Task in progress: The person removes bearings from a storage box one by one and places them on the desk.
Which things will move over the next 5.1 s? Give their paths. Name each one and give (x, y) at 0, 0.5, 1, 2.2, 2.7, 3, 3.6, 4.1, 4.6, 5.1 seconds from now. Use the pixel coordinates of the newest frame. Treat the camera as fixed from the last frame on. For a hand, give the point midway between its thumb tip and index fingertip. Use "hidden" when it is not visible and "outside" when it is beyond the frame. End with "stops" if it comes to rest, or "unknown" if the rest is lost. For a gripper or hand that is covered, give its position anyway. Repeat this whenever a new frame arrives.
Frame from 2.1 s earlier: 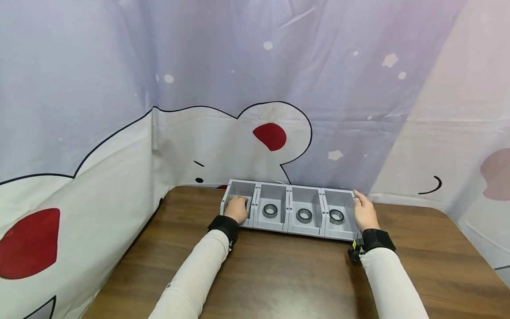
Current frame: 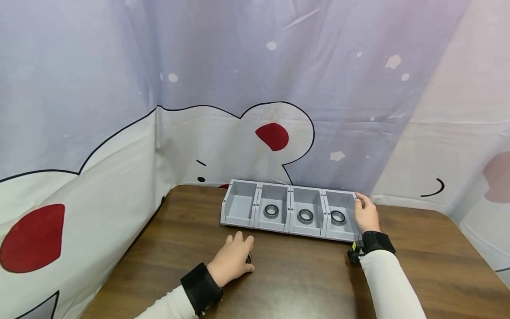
metal ball bearing: (271, 211) (271, 211) (271, 211) hidden hidden hidden hidden (275, 208) (270, 238) (271, 257)
left hand: (253, 262) (253, 263) (253, 260) (283, 202) (280, 211) (280, 213) (279, 208) (282, 209) (278, 239) (279, 260)

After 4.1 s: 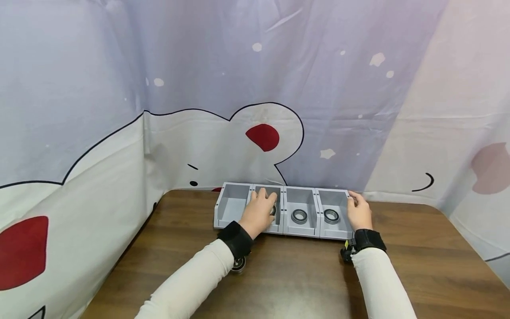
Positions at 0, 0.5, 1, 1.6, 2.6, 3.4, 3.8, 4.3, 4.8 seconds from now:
metal ball bearing: (269, 209) (265, 240) (266, 259) stops
left hand: (276, 210) (272, 240) (274, 261) (273, 263) (272, 263) (231, 173) (228, 181) (226, 189) (224, 189)

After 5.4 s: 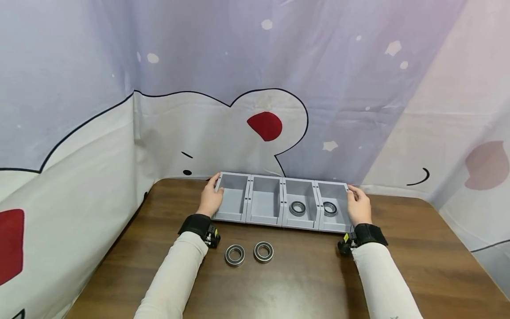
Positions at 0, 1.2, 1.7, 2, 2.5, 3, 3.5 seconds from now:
metal ball bearing: (297, 208) (296, 208) (296, 209) (299, 203) (297, 228) (290, 254) (289, 253)
right hand: (354, 189) (293, 209) (294, 208) (293, 205) (291, 232) (286, 259) (283, 257)

